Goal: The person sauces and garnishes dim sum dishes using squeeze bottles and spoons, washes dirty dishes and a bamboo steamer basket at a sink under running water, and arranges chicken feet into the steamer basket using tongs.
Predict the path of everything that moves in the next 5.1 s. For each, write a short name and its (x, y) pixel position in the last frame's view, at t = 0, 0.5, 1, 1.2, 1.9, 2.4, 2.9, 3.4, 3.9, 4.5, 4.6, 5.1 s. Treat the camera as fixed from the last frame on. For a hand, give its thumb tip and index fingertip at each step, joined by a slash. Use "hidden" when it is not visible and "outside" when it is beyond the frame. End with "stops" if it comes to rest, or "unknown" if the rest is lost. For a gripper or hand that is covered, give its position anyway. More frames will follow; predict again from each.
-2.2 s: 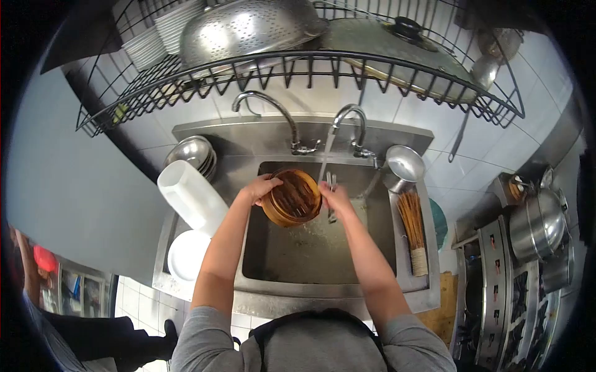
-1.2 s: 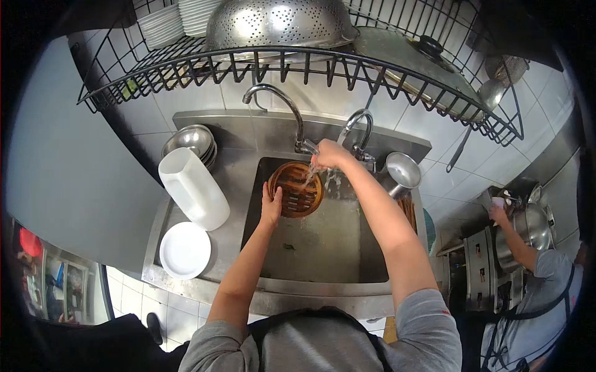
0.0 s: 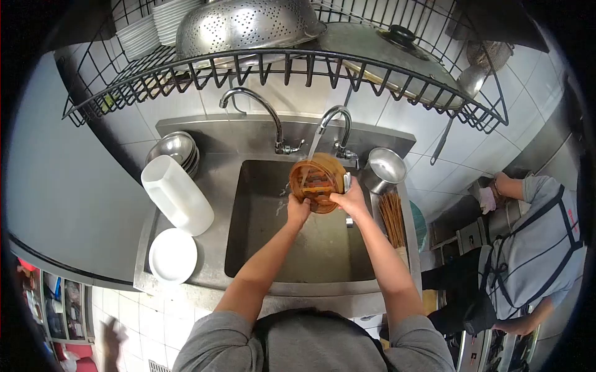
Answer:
bamboo steamer basket: (318, 183) (314, 173) (313, 170) (314, 168) (320, 170) (286, 191) (298, 182) (316, 183) (302, 178) (336, 203) (340, 198) (327, 207)
metal tongs: (348, 198) (344, 188) (341, 193) (342, 191) (345, 197) (314, 221) (334, 191) (347, 202) (335, 195) (353, 221) (363, 218) (368, 221)
round white plate: (173, 256) (173, 256) (173, 256) (173, 256) (173, 256) (173, 256) (173, 257) (170, 258) (194, 262) (229, 219) (243, 215) (265, 227)
left hand: (307, 199)/(300, 193) (305, 180)/(301, 178) (303, 179)/(297, 177) (305, 183)/(300, 177) (291, 179)/(290, 187) (174, 239)/(187, 243) (158, 267)/(151, 270) (147, 265)/(144, 264) (175, 270)/(176, 266) (220, 234)/(217, 217) (231, 232)/(230, 215) (239, 222)/(244, 216)
right hand: (332, 194)/(341, 181) (329, 193)/(340, 172) (326, 191)/(339, 170) (330, 190)/(343, 168) (331, 192)/(340, 177) (309, 197)/(305, 201) (318, 186)/(321, 176) (335, 197)/(338, 184) (317, 190)/(325, 177) (350, 225)/(360, 200) (354, 224)/(368, 198) (352, 213)/(355, 199)

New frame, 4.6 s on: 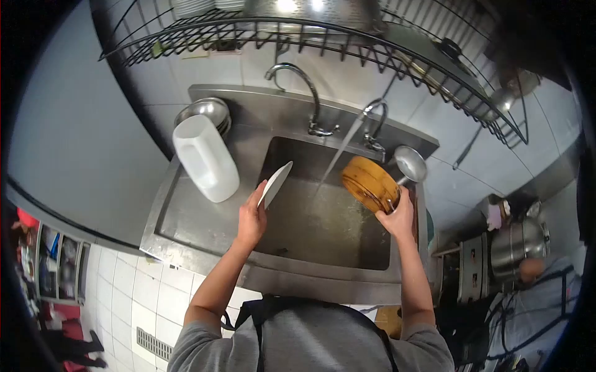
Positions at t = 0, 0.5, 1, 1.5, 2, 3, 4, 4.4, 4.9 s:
bamboo steamer basket: (371, 184) (358, 189) (307, 205) (261, 213) (275, 212) (344, 195) (87, 323) (94, 368) (63, 334)
metal tongs: (389, 206) (394, 209) (352, 204) (359, 171) (375, 170) hidden (94, 279) (75, 281) (54, 255)
round white plate: (276, 185) (292, 202) (308, 219) (267, 223) (278, 225) (246, 220) (93, 322) (101, 368) (68, 333)
left hand: (261, 200)/(264, 182) (268, 192)/(273, 188) (268, 204)/(283, 201) (240, 222)/(248, 213) (238, 220)/(251, 214) (234, 251)/(232, 233) (92, 340)/(91, 332) outside (72, 349)/(72, 345)
right hand: (380, 210)/(396, 188) (381, 199)/(384, 186) (333, 190)/(336, 194) (368, 161)/(369, 157) (380, 161)/(382, 151) (357, 192)/(368, 179) (92, 282)/(94, 278) (70, 285)/(72, 282) (76, 265)/(78, 266)

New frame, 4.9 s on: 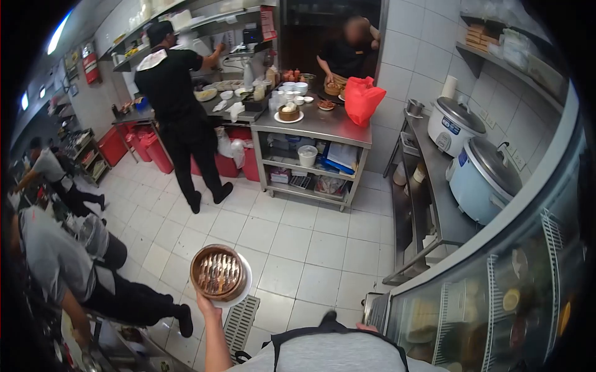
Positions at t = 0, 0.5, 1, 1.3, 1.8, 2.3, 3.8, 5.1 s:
bamboo steamer basket: (219, 272) (263, 185) (305, 132) (325, 123) (322, 122) (320, 112) stops
metal tongs: (367, 262) (370, 182) (376, 159) (365, 130) (337, 113) (332, 114) (337, 107) (336, 115)
round white plate: (225, 279) (269, 192) (306, 137) (323, 127) (322, 125) (318, 117) stops
left hand: (198, 286)/(204, 278) (244, 197)/(250, 193) (287, 132)/(293, 133) (307, 121)/(313, 123) (305, 119)/(307, 125) (300, 99)/(302, 103) (296, 96)/(297, 98) (321, 124)/(308, 111)
right hand: (359, 320)/(361, 328) (369, 174)/(365, 180) (376, 149)/(370, 155) (364, 123)/(361, 128) (333, 108)/(332, 114) (327, 110)/(327, 113) (329, 109)/(332, 110) (332, 113)/(333, 115)

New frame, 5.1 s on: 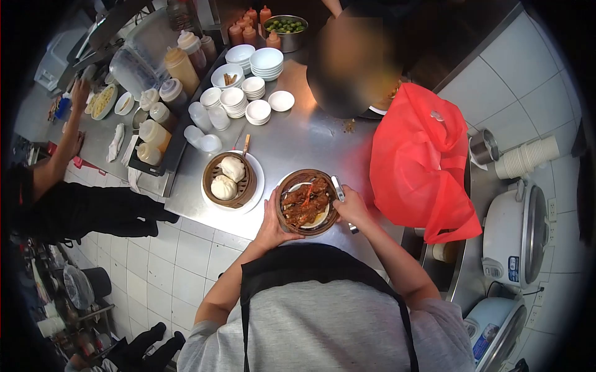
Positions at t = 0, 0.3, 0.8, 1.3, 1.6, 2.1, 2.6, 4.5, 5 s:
bamboo steamer basket: (307, 202) (307, 203) (308, 203) (312, 181) (315, 128) (311, 159) (309, 168) hidden hidden
metal tongs: (344, 204) (351, 207) (343, 226) (347, 206) (355, 159) (343, 186) (358, 177) outside outside
round white plate: (304, 205) (305, 204) (306, 206) (310, 187) (312, 139) (309, 167) (310, 177) hidden hidden
small dish of chicken feet: (306, 204) (305, 205) (306, 205) (310, 182) (313, 129) (309, 159) (310, 167) hidden hidden
left hand: (303, 238)/(273, 190) (296, 238)/(273, 192) (237, 218)/(242, 219) (276, 165)/(284, 164) (280, 110)/(291, 115) (285, 141)/(297, 144) (280, 164)/(282, 157) outside unknown
right hand: (336, 202)/(337, 196) (339, 199)/(339, 199) (333, 220)/(331, 217) (339, 200)/(340, 190) (346, 154)/(347, 142) (337, 177)/(337, 170) (346, 177)/(347, 174) outside unknown

